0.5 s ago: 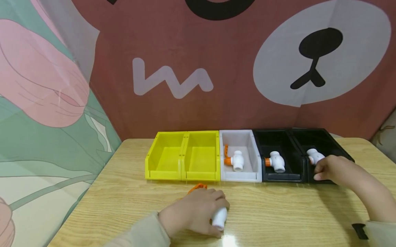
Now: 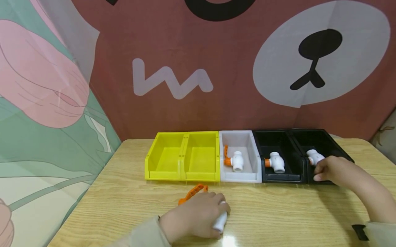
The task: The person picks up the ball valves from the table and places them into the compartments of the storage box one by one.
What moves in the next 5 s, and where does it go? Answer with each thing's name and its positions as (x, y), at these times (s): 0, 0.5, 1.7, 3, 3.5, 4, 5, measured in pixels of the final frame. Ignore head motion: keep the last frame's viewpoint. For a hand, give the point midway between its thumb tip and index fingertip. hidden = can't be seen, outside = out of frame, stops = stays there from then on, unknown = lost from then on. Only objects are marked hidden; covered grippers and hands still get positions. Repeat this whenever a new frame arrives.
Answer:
white ball valve with orange handle: (219, 219) (217, 220) (201, 180) (202, 155) (205, 158) (206, 160) (205, 163)
left hand: (227, 226) (223, 226) (210, 187) (209, 158) (213, 161) (213, 162) (211, 166)

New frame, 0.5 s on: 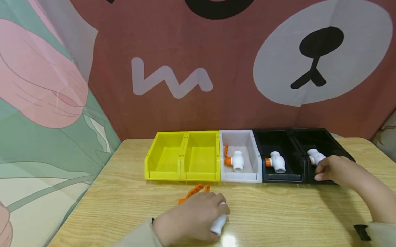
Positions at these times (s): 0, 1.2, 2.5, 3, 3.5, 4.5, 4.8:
white ball valve with orange handle: (218, 221) (201, 181) (202, 155) (205, 158) (206, 160) stops
left hand: (224, 226) (210, 188) (209, 158) (213, 160) (213, 162) stops

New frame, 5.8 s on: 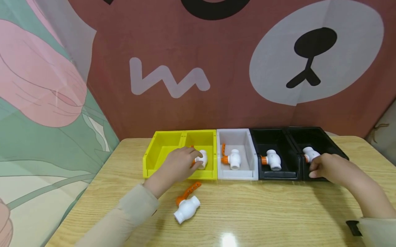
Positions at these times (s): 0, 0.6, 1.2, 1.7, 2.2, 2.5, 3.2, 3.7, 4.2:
white ball valve with orange handle: (186, 207) (186, 207) (186, 207) (186, 207) (188, 209) (187, 209) (185, 212) (183, 215) (177, 215)
left hand: (204, 161) (204, 173) (204, 196) (205, 208) (200, 216) (197, 215) (193, 216) (190, 218) (185, 217)

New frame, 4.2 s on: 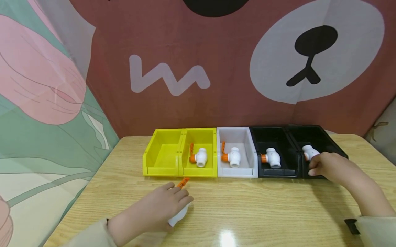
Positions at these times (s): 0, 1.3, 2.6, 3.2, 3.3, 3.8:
white ball valve with orange handle: (177, 213) (161, 192) (158, 155) (161, 149) (161, 149) hidden
left hand: (185, 214) (170, 192) (164, 155) (166, 149) (167, 149) unknown

